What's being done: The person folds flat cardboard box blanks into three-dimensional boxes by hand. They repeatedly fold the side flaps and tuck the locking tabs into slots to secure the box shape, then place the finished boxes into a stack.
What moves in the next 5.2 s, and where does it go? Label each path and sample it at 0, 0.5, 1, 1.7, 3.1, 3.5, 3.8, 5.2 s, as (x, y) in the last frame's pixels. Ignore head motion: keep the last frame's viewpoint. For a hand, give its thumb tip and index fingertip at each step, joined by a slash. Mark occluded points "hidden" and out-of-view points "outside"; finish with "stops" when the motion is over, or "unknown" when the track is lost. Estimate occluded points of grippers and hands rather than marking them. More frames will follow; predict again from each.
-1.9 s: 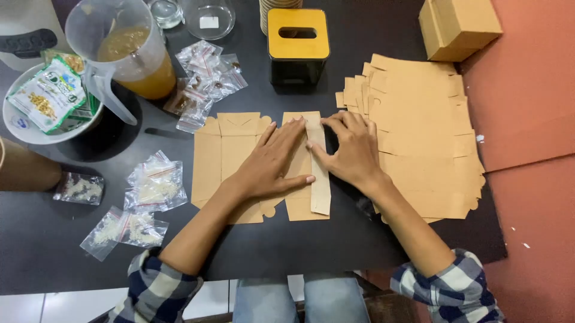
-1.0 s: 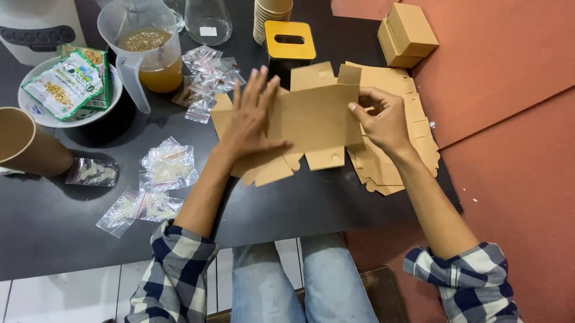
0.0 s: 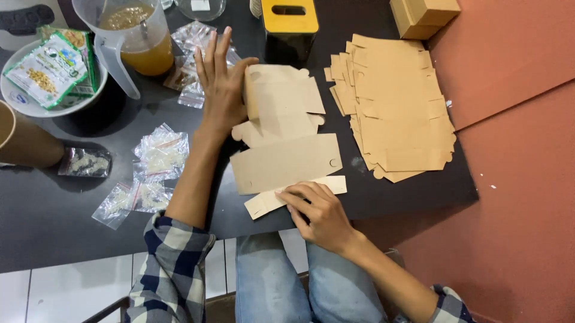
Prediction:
left hand: (250, 79)/(255, 61) (267, 92)/(271, 82) (317, 189)/(315, 118) stops
right hand: (292, 203)/(278, 194) (354, 189)/(352, 175) (342, 191)/(331, 182) (322, 195)/(323, 155) (321, 181)/(324, 149) (321, 189)/(323, 154) (321, 196)/(322, 155) (321, 189)/(322, 154)

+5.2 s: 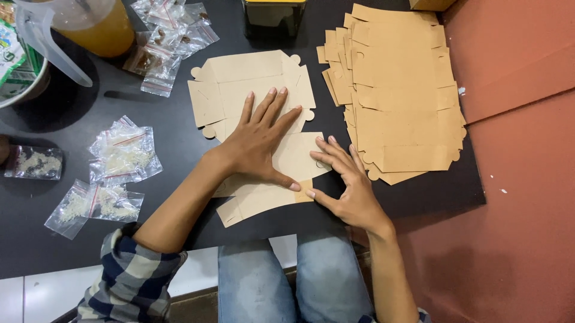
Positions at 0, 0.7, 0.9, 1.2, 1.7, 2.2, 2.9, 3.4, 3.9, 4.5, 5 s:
left hand: (303, 195)/(301, 110) (303, 194)/(302, 109) (302, 195)/(302, 110) (302, 196)/(302, 110) (303, 195)/(303, 109) (303, 195)/(303, 109) (246, 229)/(231, 211) (264, 245)/(206, 218) (264, 251)/(219, 212) (243, 234)/(228, 203) (227, 193)/(224, 148)
right hand: (306, 195)/(308, 154) (308, 197)/(308, 154) (307, 197)/(308, 155) (306, 182)/(310, 154) (307, 195)/(309, 153) (306, 190)/(311, 153) (309, 196)/(307, 162) (279, 215)/(250, 180) (266, 211)/(250, 182) (249, 224)/(237, 203) (248, 223)/(237, 206)

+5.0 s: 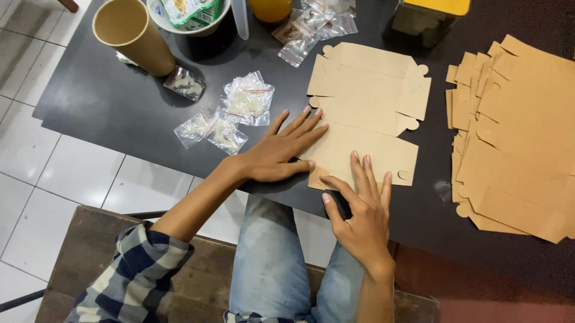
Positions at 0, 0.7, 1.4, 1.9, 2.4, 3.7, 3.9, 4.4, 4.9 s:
left hand: (315, 163)/(328, 125) (313, 185)/(330, 124) (314, 186)/(329, 126) (317, 165)/(330, 126) (316, 180)/(331, 126) (315, 182)/(331, 125) (316, 174)/(330, 124) (316, 172)/(330, 126) (316, 180)/(330, 126)

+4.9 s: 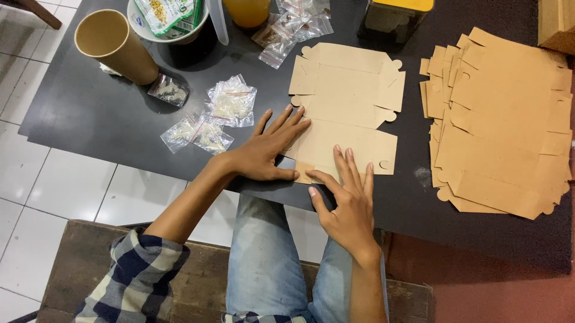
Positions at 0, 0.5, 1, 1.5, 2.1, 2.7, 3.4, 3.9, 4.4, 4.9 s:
flat die-cut cardboard box blank: (341, 115) (343, 114) (341, 118) (340, 119) (345, 115) (348, 107) (349, 107) (354, 112) stops
left hand: (300, 176)/(311, 123) (301, 164)/(310, 123) (301, 181)/(317, 157) (296, 180)/(308, 163) (302, 162)/(292, 153) (313, 157)/(311, 149) (373, 200)/(362, 158) (373, 211)/(361, 168) stops
right hand: (310, 190)/(307, 173) (319, 187)/(315, 171) (379, 190)/(361, 169) (372, 191)/(368, 181) (381, 167)/(386, 161) (367, 168)/(375, 158) (380, 171)/(371, 158) (373, 173)/(384, 121) (369, 166)/(387, 122) (367, 179)/(383, 125)

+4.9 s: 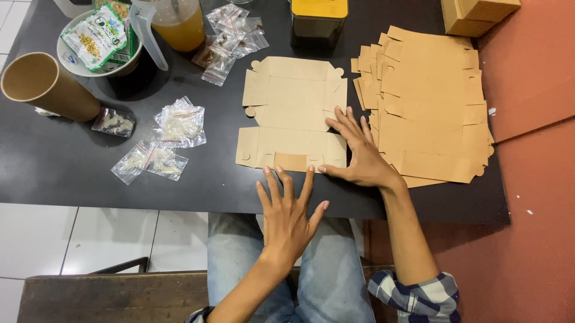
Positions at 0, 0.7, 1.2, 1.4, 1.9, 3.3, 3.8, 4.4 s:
flat die-cut cardboard box blank: (294, 115) (294, 115) (295, 114) (295, 115) (293, 116) (308, 116) stops
left hand: (329, 202)/(310, 167) (328, 203)/(311, 167) (328, 204)/(311, 166) (328, 204)/(311, 166) (327, 204)/(310, 167) (304, 209)/(301, 197) (284, 172)/(280, 154) (283, 164)/(281, 152)
right hand: (319, 175)/(325, 123) (317, 160)/(325, 122) (322, 175)/(322, 126) (320, 168)/(323, 126) (319, 174)/(322, 128) (297, 165)/(310, 137) stops

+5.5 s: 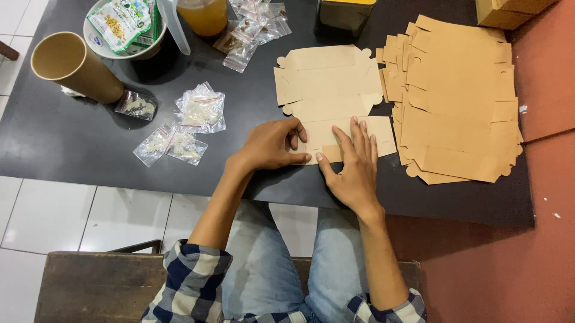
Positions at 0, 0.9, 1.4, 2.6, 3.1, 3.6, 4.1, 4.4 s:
flat die-cut cardboard box blank: (332, 105) (332, 105) (333, 106) (334, 105) (334, 108) (332, 116) stops
left hand: (306, 159)/(303, 143) (305, 155)/(303, 141) (306, 162)/(304, 142) (306, 164)/(306, 142) (327, 157)/(305, 146) (299, 178)/(311, 176) (312, 179)/(316, 156) (319, 189)/(322, 162)
right hand: (317, 155)/(333, 128) (317, 155)/(333, 128) (317, 156)/(333, 129) (317, 156)/(334, 130) (362, 153)/(365, 131) (390, 166)/(396, 147) (375, 169)/(392, 146) (368, 169)/(391, 144)

